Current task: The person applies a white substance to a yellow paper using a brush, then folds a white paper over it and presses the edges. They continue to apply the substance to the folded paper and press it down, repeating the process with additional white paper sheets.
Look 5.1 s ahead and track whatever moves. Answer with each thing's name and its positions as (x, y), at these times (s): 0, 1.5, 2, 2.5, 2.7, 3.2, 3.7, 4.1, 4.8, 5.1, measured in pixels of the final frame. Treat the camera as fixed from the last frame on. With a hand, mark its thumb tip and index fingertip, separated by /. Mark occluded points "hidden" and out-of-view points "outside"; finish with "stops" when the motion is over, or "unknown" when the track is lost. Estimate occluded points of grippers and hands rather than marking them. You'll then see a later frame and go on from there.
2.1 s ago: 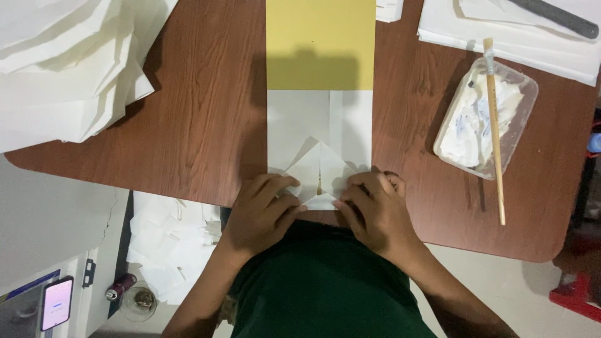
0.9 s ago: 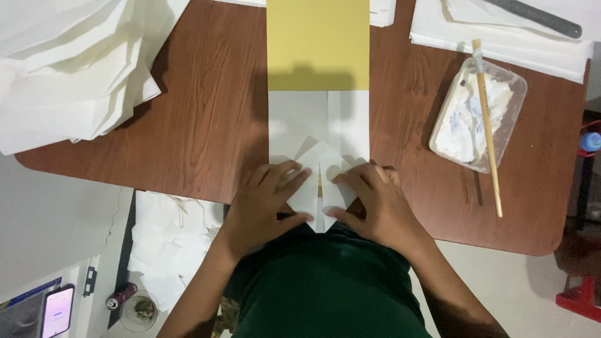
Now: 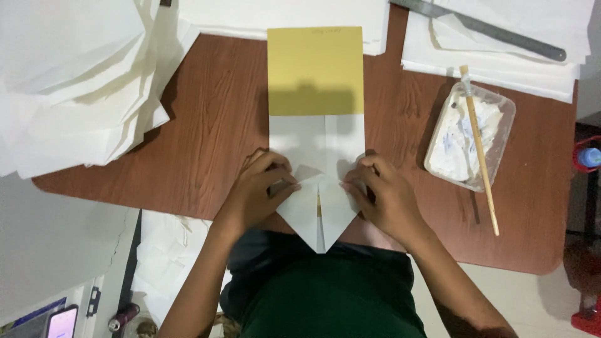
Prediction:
folded white paper bag: (317, 175) (332, 168) (331, 165) (329, 135) stops
long wooden glue brush: (479, 150) (487, 148) (522, 152) outside (542, 174) (577, 185) (582, 175) (574, 167) (575, 166) (576, 133)
clear plastic tub of white glue: (470, 137) (470, 137) (470, 137) (474, 136) (466, 138) (457, 142) stops
left hand: (294, 185)/(293, 185) (311, 197)/(330, 165) (314, 165)/(321, 161) (438, 172)/(485, 82) (427, 171)/(472, 83) (426, 183)/(455, 91) (423, 185)/(463, 97) stops
right hand: (350, 185)/(349, 178) (473, 135)/(474, 119) (517, 118)/(527, 109) (569, 122)/(527, 132) (517, 126)/(529, 116) (516, 128)/(512, 125) (518, 123)/(514, 120) (516, 129)/(502, 140) (517, 126)/(513, 131) (525, 125)/(512, 135)

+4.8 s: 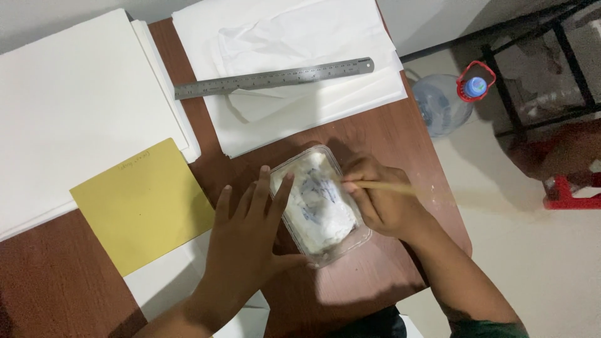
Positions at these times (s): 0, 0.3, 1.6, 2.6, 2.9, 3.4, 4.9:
folded white paper bag: (180, 286) (180, 286) (183, 321) stops
long wooden glue brush: (423, 191) (409, 157) (270, 299) (261, 337) outside outside (268, 320)
left hand: (310, 264)/(289, 176) (312, 266)/(290, 174) (197, 310)/(179, 303) (185, 293)/(176, 300) (185, 294)/(177, 297) stops
right hand: (348, 186)/(351, 186) (352, 186)/(352, 190) (245, 308)/(247, 302) (211, 333)/(217, 328) outside/(208, 334) outside/(208, 336) (201, 330)/(215, 304)

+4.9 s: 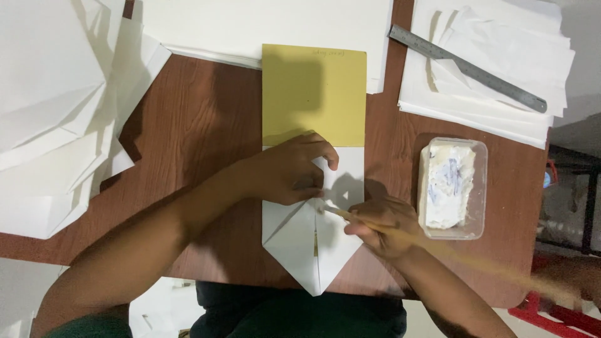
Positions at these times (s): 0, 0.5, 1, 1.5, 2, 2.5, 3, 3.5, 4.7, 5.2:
folded white paper bag: (314, 211) (314, 210) (314, 210) (317, 211) (317, 211) (317, 211) (316, 213) (368, 229) (394, 204) (327, 210)
long wooden glue brush: (432, 246) (453, 246) (442, 235) (444, 274) (462, 242) (452, 218) (450, 216) (478, 286) (469, 199) (469, 199)
left hand: (323, 193)/(312, 192) (323, 193)/(312, 192) (325, 197)/(314, 194) (322, 197)/(312, 196) (324, 195)/(313, 194) (324, 193)/(315, 193) (322, 194)/(314, 194) (390, 235)/(386, 232) (405, 162)/(419, 143) (305, 226)/(297, 223)
right hand: (352, 227)/(353, 216) (367, 235)/(370, 235) (350, 215)/(353, 212) (358, 237)/(353, 228) (375, 221)/(369, 230) (373, 216)/(369, 230) (359, 209)/(365, 227) (400, 251)/(382, 241) (528, 276)/(530, 268) (368, 248)/(369, 235)

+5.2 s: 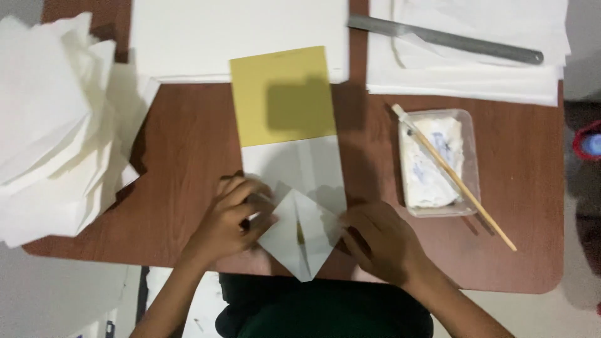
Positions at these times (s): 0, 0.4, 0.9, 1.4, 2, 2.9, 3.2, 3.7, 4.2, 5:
folded white paper bag: (296, 199) (292, 203) (291, 201) (291, 201) (297, 203) (302, 207) (300, 212) (301, 205) (303, 209) (297, 191)
long wooden glue brush: (454, 177) (454, 177) (454, 177) (454, 177) (454, 177) (454, 177) (454, 177) (454, 177) (454, 177) (466, 169)
left hand: (277, 215)/(269, 213) (267, 213)/(267, 213) (269, 213)/(268, 215) (267, 232)/(278, 225) (285, 280)/(286, 227) (290, 274)/(299, 275) (301, 278)/(299, 273) (292, 252)/(285, 252) (296, 267)/(286, 239) (319, 244)/(307, 226)
right hand: (345, 234)/(344, 222) (314, 212)/(315, 205) (308, 209)/(314, 208) (299, 240)/(302, 237) (299, 286)/(289, 241) (321, 286)/(310, 277) (314, 271)/(318, 269) (311, 247)/(318, 240) (315, 273)/(319, 247) (465, 165)/(465, 155)

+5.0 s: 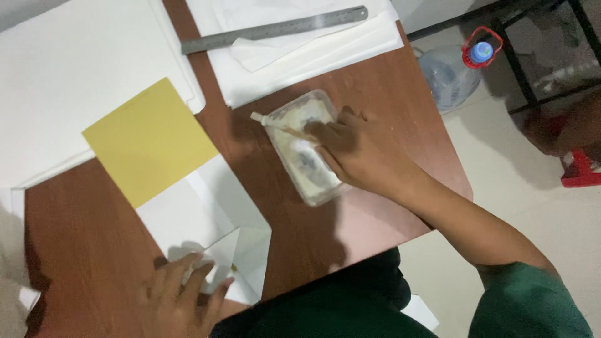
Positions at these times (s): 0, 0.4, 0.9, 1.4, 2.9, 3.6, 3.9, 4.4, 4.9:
folded white paper bag: (208, 227) (187, 224) (187, 224) (187, 224) (187, 224) (187, 224) (187, 224) (187, 224) (201, 237)
long wooden glue brush: (324, 144) (390, 119) (409, 128) (426, 173) (425, 143) (434, 133) (437, 123) (452, 96) (364, 260)
clear plastic tub of white glue: (310, 147) (315, 149) (317, 161) (321, 166) (321, 164) (321, 164) (321, 162) (313, 158) (296, 177)
left hand: (230, 276)/(211, 265) (316, 202)/(278, 122) (302, 212)/(275, 132) (304, 213)/(276, 136) (302, 215)/(278, 137) (302, 216)/(277, 136) (304, 213)/(278, 134) (301, 213)/(267, 133) (191, 300)/(195, 266)
right hand: (312, 144)/(312, 134) (407, 121)/(380, 96) (386, 118)/(373, 131) (354, 156)/(344, 167) (357, 145)/(357, 155) (378, 131)/(373, 133) (370, 129)/(371, 136) (415, 103)/(418, 110) (341, 278)/(325, 273)

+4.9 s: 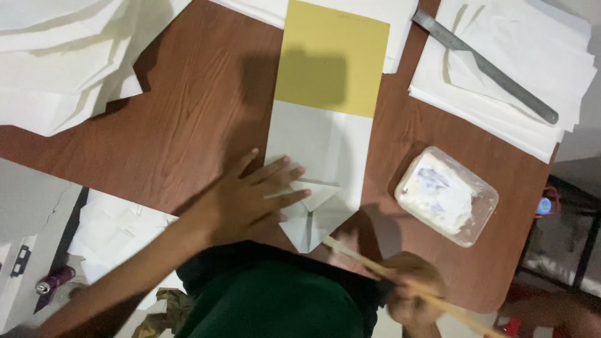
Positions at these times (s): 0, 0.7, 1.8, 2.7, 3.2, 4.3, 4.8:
long wooden glue brush: (418, 292) (367, 305) (408, 270) (372, 302) (384, 292) (390, 292) (403, 265)
left hand: (287, 213)/(309, 190) (287, 215)/(307, 195) (286, 212)/(309, 193) (289, 211)/(310, 193) (287, 217)/(310, 193) (295, 248)/(313, 192) (296, 247)/(313, 190)
right hand: (420, 295)/(393, 279) (322, 272)/(323, 266) (360, 257)/(356, 252) (345, 270)/(343, 271) (352, 274)/(349, 276) (364, 267)/(348, 263) (349, 261)/(346, 274)

